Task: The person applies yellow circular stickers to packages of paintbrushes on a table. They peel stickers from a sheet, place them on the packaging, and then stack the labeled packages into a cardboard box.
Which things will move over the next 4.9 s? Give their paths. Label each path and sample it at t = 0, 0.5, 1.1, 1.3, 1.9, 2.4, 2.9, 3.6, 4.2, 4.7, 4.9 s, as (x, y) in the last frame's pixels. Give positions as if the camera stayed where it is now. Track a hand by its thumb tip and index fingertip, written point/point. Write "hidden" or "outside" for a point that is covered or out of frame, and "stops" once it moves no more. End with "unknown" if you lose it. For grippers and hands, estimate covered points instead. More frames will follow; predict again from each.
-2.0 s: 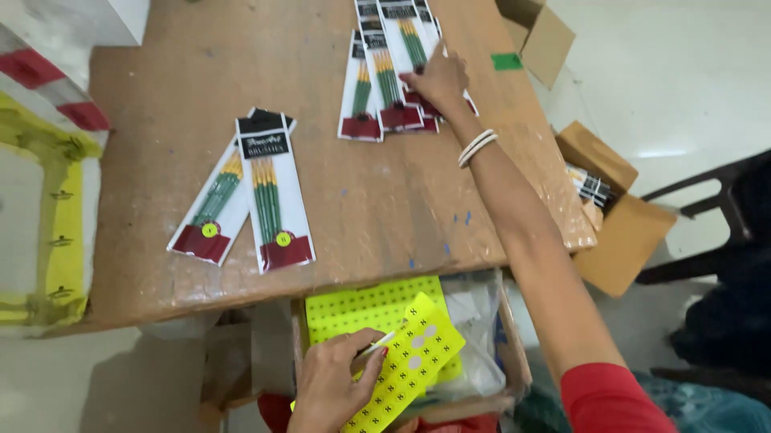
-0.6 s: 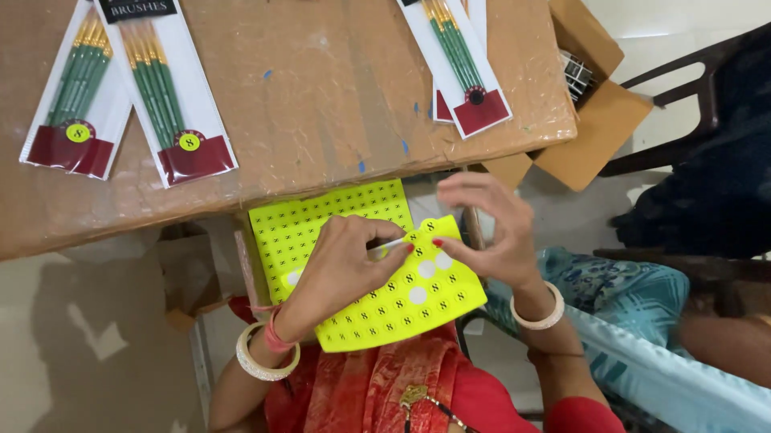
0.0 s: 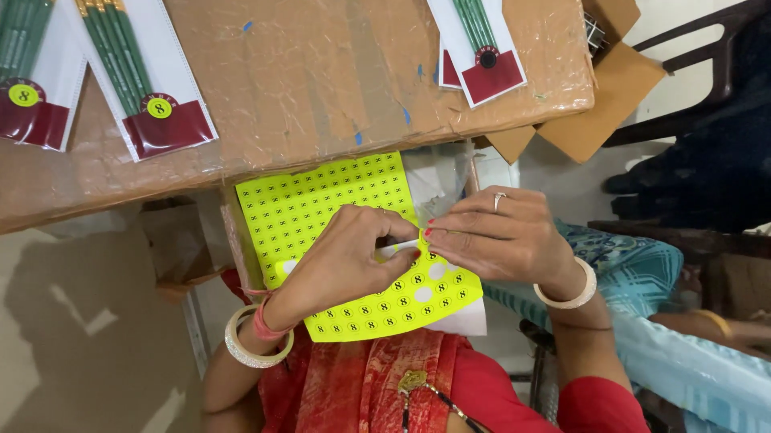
yellow sticker sheet: (392, 289) (394, 273) (396, 273) (399, 243) (416, 282) (419, 288) (414, 284) (415, 282) (414, 273) (411, 258) (411, 258)
round yellow sticker: (424, 237) (427, 238) (430, 240) (435, 226) (436, 239) (438, 245) (442, 242) (444, 240) (473, 146) (495, 75) (489, 83)
left hand: (413, 256)/(415, 240) (415, 256)/(420, 246) (413, 250)/(417, 237) (410, 234)/(408, 200) (433, 255)/(427, 241) (430, 267)/(434, 252) (432, 266)/(437, 250) (432, 266)/(438, 251) (425, 252)/(422, 241) (414, 249)/(411, 244) (413, 250)/(412, 246)
right hand: (439, 248)/(436, 237) (436, 242)/(437, 231) (439, 237)/(435, 213) (449, 236)/(447, 221) (456, 239)/(463, 220) (451, 256)/(450, 241) (460, 261)/(451, 247) (450, 250)/(453, 245) (502, 155)/(505, 150) (508, 81)/(510, 81) (498, 92)/(503, 86)

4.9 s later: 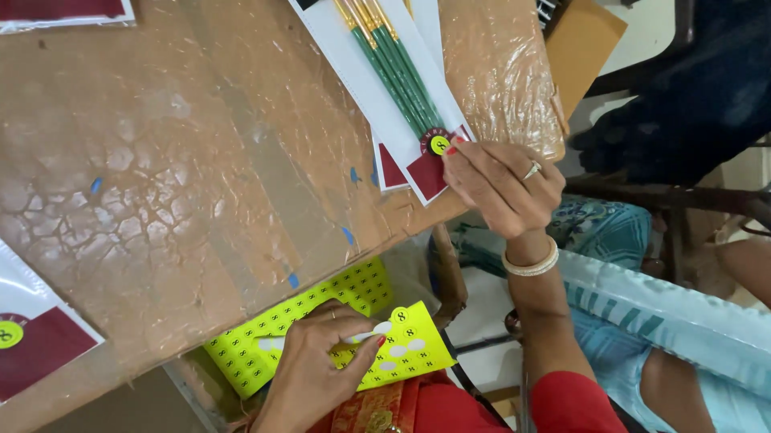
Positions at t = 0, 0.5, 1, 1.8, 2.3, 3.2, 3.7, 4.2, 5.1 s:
yellow sticker sheet: (376, 349) (377, 346) (376, 347) (375, 348) (372, 348) (354, 370) (298, 405) (323, 427) outside
package of green paintbrushes: (387, 70) (387, 70) (387, 70) (387, 70) (387, 70) (367, 21) (116, 111) outside outside
round yellow sticker: (440, 144) (435, 142) (432, 144) (431, 147) (432, 146) (434, 123) (216, 201) (66, 317) (66, 317)
round yellow sticker: hidden hidden hidden hidden hidden hidden hidden (332, 358) (376, 387)
left hand: (378, 341)/(376, 331) (379, 339)/(377, 329) (376, 339)/(375, 329) (371, 341)/(371, 327) (371, 340)/(368, 328) (352, 348)/(341, 331) (293, 382)/(284, 361) (323, 398)/(317, 376) (361, 406)/(360, 393)
right hand: (453, 153)/(458, 151) (449, 153)/(453, 149) (444, 155)/(448, 151) (445, 158)/(447, 153) (448, 161)/(443, 152) (431, 138)/(468, 62) (287, 192)/(287, 115) (350, 374)/(337, 331) (385, 401)/(371, 390)

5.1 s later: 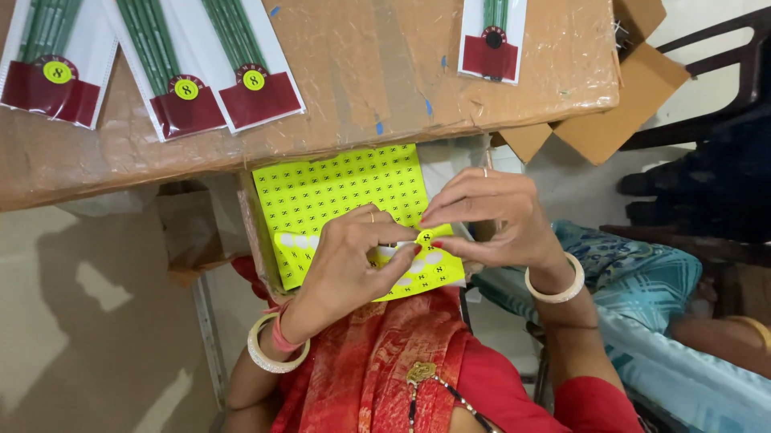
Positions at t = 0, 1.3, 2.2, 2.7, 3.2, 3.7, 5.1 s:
yellow sticker sheet: (392, 265) (388, 252) (384, 247) (380, 249) (381, 257) (389, 267) (324, 272)
round yellow sticker: (426, 237) (490, 53) (484, 58) (484, 55) (491, 41) (86, 70) (86, 70)
left hand: (412, 249)/(413, 241) (395, 234)/(394, 224) (393, 229)/(392, 220) (389, 231)/(388, 221) (389, 235)/(390, 224) (392, 241)/(391, 228) (332, 227)/(332, 216)
right hand: (434, 243)/(428, 220) (494, 56)/(494, 42) (489, 57)/(491, 47) (494, 55)/(493, 49) (487, 47)/(509, 10) outside outside

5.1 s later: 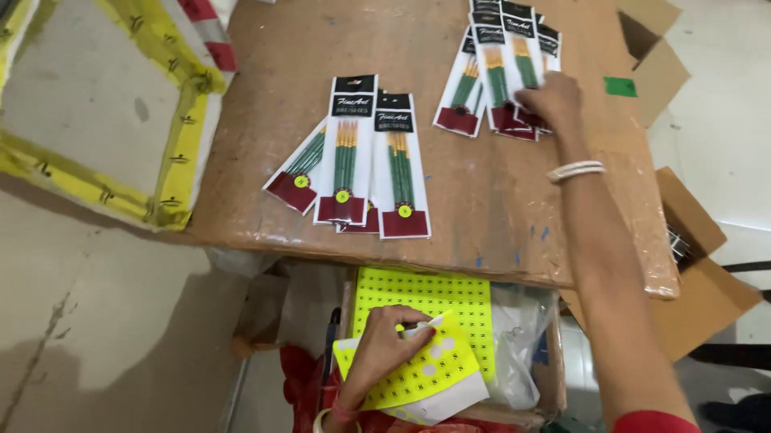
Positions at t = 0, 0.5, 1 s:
yellow sticker sheet: (413, 367) (436, 339) (474, 335)
package of green paintbrushes: (524, 63) (555, 166) (564, 197)
left hand: (429, 329)/(427, 320) (457, 315)/(454, 306) (498, 317)/(496, 306)
right hand: (513, 97)/(535, 83) (569, 236)/(613, 203) (513, 331)/(549, 312)

